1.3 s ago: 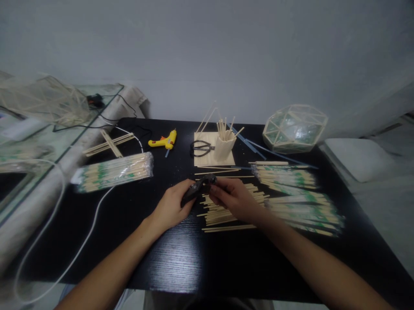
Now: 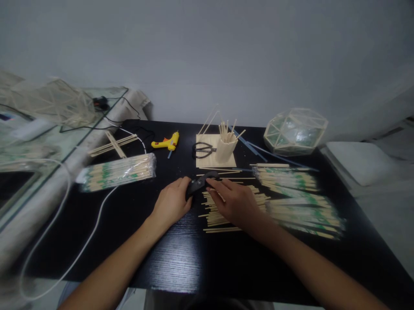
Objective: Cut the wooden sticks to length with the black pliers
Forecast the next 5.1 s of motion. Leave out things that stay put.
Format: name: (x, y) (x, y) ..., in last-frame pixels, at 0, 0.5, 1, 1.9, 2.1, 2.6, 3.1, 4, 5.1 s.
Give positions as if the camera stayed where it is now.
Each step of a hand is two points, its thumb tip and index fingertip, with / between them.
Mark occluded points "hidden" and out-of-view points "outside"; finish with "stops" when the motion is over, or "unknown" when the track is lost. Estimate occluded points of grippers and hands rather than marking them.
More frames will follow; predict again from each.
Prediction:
black pliers: (197, 185) (199, 188) (200, 188) (200, 187) (200, 186) (196, 181) (189, 177) (174, 169) (166, 165)
thin wooden stick: hidden hidden hidden hidden hidden (296, 151) (291, 172) (209, 175) (206, 184)
left hand: (188, 194)/(190, 187) (190, 194)/(193, 179) (191, 195)/(195, 177) (191, 193)/(195, 175) (190, 193)/(194, 174) (189, 189)/(189, 172) (190, 185)/(189, 174) (189, 176)/(188, 180) (182, 174)/(179, 175)
right hand: (210, 190)/(206, 180) (213, 188)/(211, 187) (215, 188)/(214, 188) (214, 187)/(214, 187) (214, 186)/(213, 186) (290, 146)/(288, 145) (298, 133)/(285, 143) (225, 166)/(229, 168) (222, 183)/(220, 185)

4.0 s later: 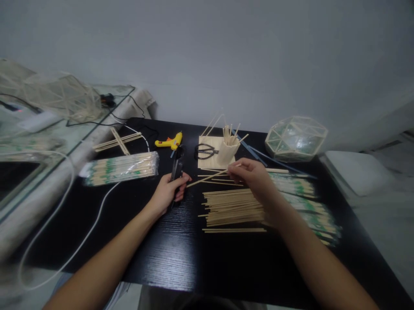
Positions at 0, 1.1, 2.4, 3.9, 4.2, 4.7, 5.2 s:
black pliers: (177, 168) (170, 164) (176, 169) (212, 144) (213, 150) (206, 144) (205, 144)
thin wooden stick: (211, 176) (206, 185) (210, 176) stops
left hand: (191, 176)/(190, 180) (185, 173)/(181, 174) (190, 179)/(188, 178) (219, 158)/(217, 158) (222, 163)/(219, 160) stops
right hand: (227, 168)/(231, 170) (222, 185)/(220, 186) (214, 176)/(214, 176) (211, 181)/(208, 183) stops

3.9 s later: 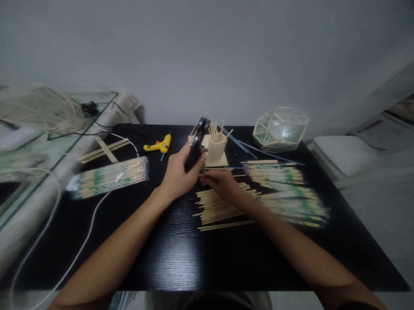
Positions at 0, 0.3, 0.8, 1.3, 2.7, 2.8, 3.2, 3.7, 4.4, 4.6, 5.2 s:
black pliers: (196, 144) (198, 149) (192, 144) (190, 143) (189, 161) stops
left hand: (205, 156)/(204, 157) (208, 161)/(205, 158) (207, 159)/(204, 157) (208, 159)/(203, 157) (184, 173)/(180, 156) (184, 173)/(180, 155) (184, 173)/(180, 156) (185, 173)/(179, 156) (182, 176)/(179, 162) stops

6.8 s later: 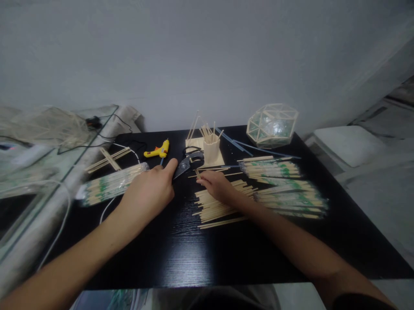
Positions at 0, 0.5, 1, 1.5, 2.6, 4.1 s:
black pliers: (183, 166) (176, 160) (175, 172) (182, 176) (188, 180) (186, 181)
thin wooden stick: (197, 172) (204, 172) (206, 176) (209, 185) (205, 181) (203, 183)
left hand: (165, 179)/(171, 170) (164, 175)/(166, 162) (181, 174)/(178, 176) (181, 182)/(180, 186) (188, 188)/(185, 183) (186, 187)/(184, 188)
right hand: (197, 180)/(199, 185) (204, 177)/(206, 178) (210, 181)/(211, 182) (207, 180)/(207, 179) (197, 178)/(196, 184) (194, 180)/(196, 189)

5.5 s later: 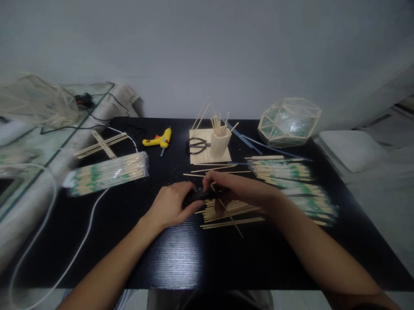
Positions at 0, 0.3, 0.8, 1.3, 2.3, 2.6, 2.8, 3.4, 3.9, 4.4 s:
black pliers: (199, 195) (197, 193) (198, 194) (196, 193) (195, 192) (196, 190) (193, 184) (190, 178) stops
thin wooden stick: (226, 209) (226, 209) (230, 212) (227, 212) (225, 209) (226, 209) (222, 200) (214, 183) stops
left hand: (201, 200)/(195, 196) (199, 200)/(197, 191) (199, 201)/(199, 190) (183, 198)/(199, 185) (186, 194)/(193, 189) (191, 195)/(189, 197) (192, 189)/(189, 192) (190, 184)/(188, 183) (190, 184)/(188, 183) (188, 186)/(188, 182)
right hand: (209, 172)/(206, 191) (206, 177)/(206, 191) (206, 183)/(214, 191) (204, 183)/(210, 192) (205, 170)/(200, 187) (209, 163)/(197, 180) (211, 162)/(200, 175) (201, 178)/(205, 178) (199, 180)/(206, 180) (201, 179)/(205, 186)

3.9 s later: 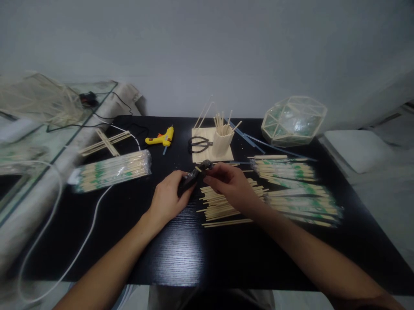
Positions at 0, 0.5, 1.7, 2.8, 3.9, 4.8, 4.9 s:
black pliers: (192, 177) (192, 179) (191, 182) (190, 185) (197, 187) (198, 182) (195, 178)
thin wooden stick: (214, 181) (214, 183) (214, 184) (216, 193) (226, 203) (218, 209) (215, 205)
left hand: (192, 183)/(190, 181) (190, 185)/(190, 180) (190, 187)/(189, 188) (188, 188)/(191, 188) (198, 191)/(192, 196) (198, 185)/(185, 199) (196, 182)/(186, 197)
right hand: (202, 178)/(208, 179) (204, 177)/(208, 184) (204, 178)/(212, 190) (203, 185)/(205, 193) (207, 178)/(207, 181) (216, 171)/(220, 173) (217, 168)/(223, 170)

